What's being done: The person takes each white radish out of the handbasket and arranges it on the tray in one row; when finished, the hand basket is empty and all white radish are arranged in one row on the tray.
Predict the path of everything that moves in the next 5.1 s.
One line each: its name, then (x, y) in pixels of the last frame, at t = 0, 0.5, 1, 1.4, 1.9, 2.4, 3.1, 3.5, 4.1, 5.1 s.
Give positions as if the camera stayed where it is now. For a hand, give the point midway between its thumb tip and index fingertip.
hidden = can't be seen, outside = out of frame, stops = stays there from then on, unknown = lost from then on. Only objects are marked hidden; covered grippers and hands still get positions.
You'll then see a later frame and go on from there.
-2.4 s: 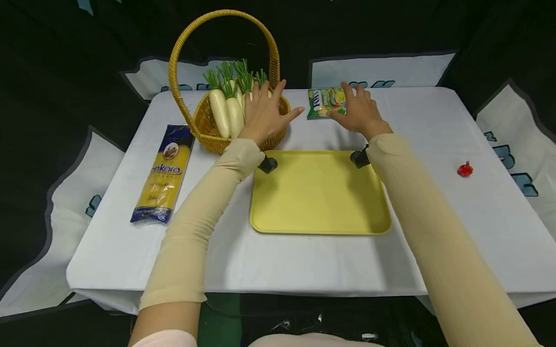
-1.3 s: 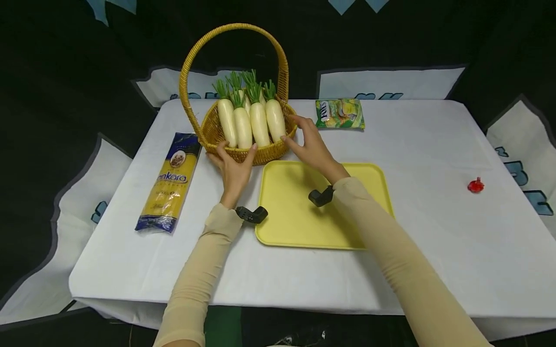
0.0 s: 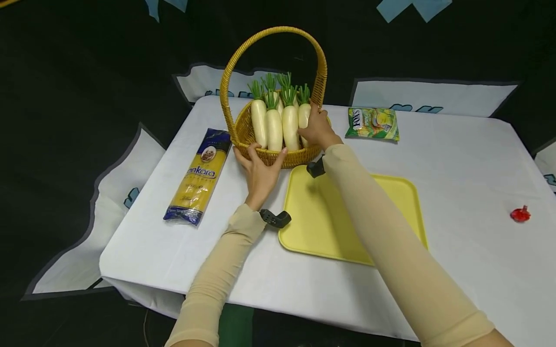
white radish with green top: (304, 117) (304, 118) (304, 118) (303, 118) (302, 117) (304, 114) (319, 155) (311, 197) (296, 209) (298, 210)
right hand: (298, 115) (298, 121) (296, 123) (296, 121) (295, 116) (300, 111) (319, 149) (310, 191) (295, 200) (298, 121)

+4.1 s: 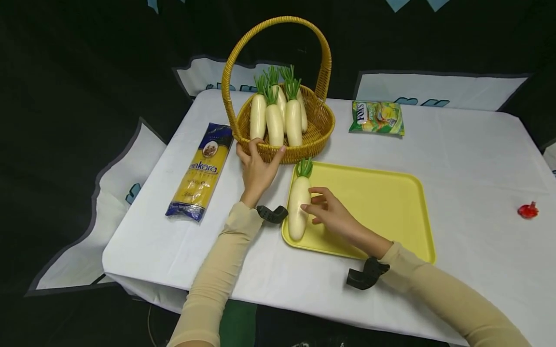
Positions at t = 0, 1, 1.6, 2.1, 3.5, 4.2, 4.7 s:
white radish with green top: (294, 121) (294, 121) (293, 119) (293, 119) (288, 118) (292, 110) (307, 112)
right hand: (298, 197) (302, 116) (289, 117) (291, 122) (284, 120) (284, 110) (301, 110)

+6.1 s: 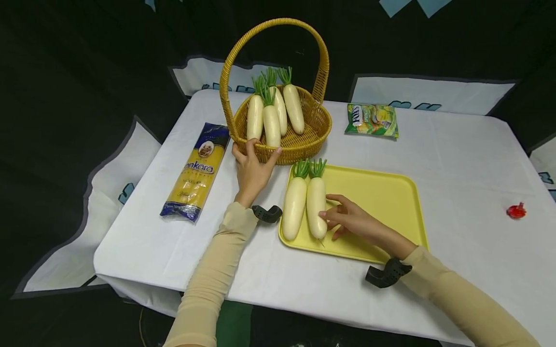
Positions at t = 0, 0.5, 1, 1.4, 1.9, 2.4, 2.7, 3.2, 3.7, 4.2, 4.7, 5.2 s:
white radish with green top: (271, 125) (271, 125) (271, 125) (271, 125) (271, 125) (271, 125) (271, 125) (271, 124) (271, 124) (272, 121) (280, 112) (290, 109)
right hand: (316, 203) (315, 199) (311, 189) (298, 161) (279, 115) (276, 111) (277, 120) (268, 126) (268, 127) (270, 122) (279, 111) (291, 108)

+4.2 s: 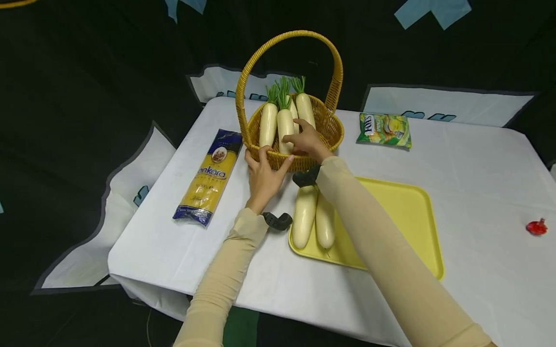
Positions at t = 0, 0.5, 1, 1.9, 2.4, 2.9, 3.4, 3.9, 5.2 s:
white radish with green top: (285, 128) (293, 119) (305, 117) (354, 192) (355, 212) (354, 214) (365, 199) stops
right hand: (282, 129) (292, 118) (305, 116) (351, 190) (349, 209) (347, 208) (348, 199) (336, 170) (267, 121)

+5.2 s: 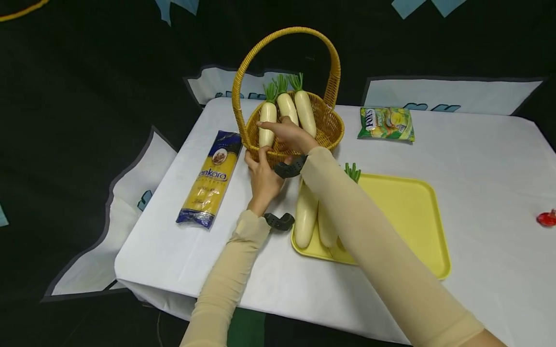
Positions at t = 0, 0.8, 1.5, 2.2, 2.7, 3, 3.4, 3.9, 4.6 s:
white radish with green top: (267, 122) (267, 123) (265, 121) (299, 117) (373, 169) (380, 207) (378, 214) (374, 218) (374, 218)
right hand: (265, 121) (263, 126) (262, 123) (300, 118) (371, 170) (379, 206) (374, 215) (374, 217) (370, 178)

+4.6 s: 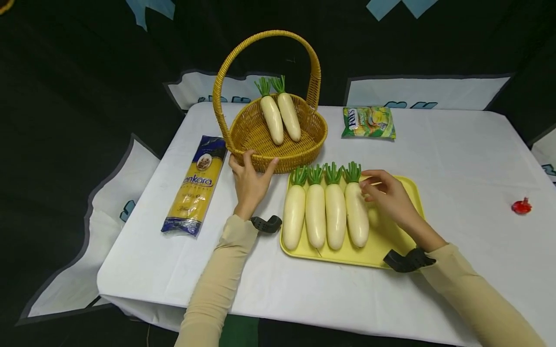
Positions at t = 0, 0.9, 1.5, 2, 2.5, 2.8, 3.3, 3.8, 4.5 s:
white radish with green top: (289, 117) (289, 117) (289, 117) (288, 116) (286, 114) (286, 119) (279, 123) (307, 126) (387, 195)
right hand: (354, 178) (311, 111) (293, 101) (287, 124) (285, 122) (282, 122) (278, 123) (309, 129) (387, 194)

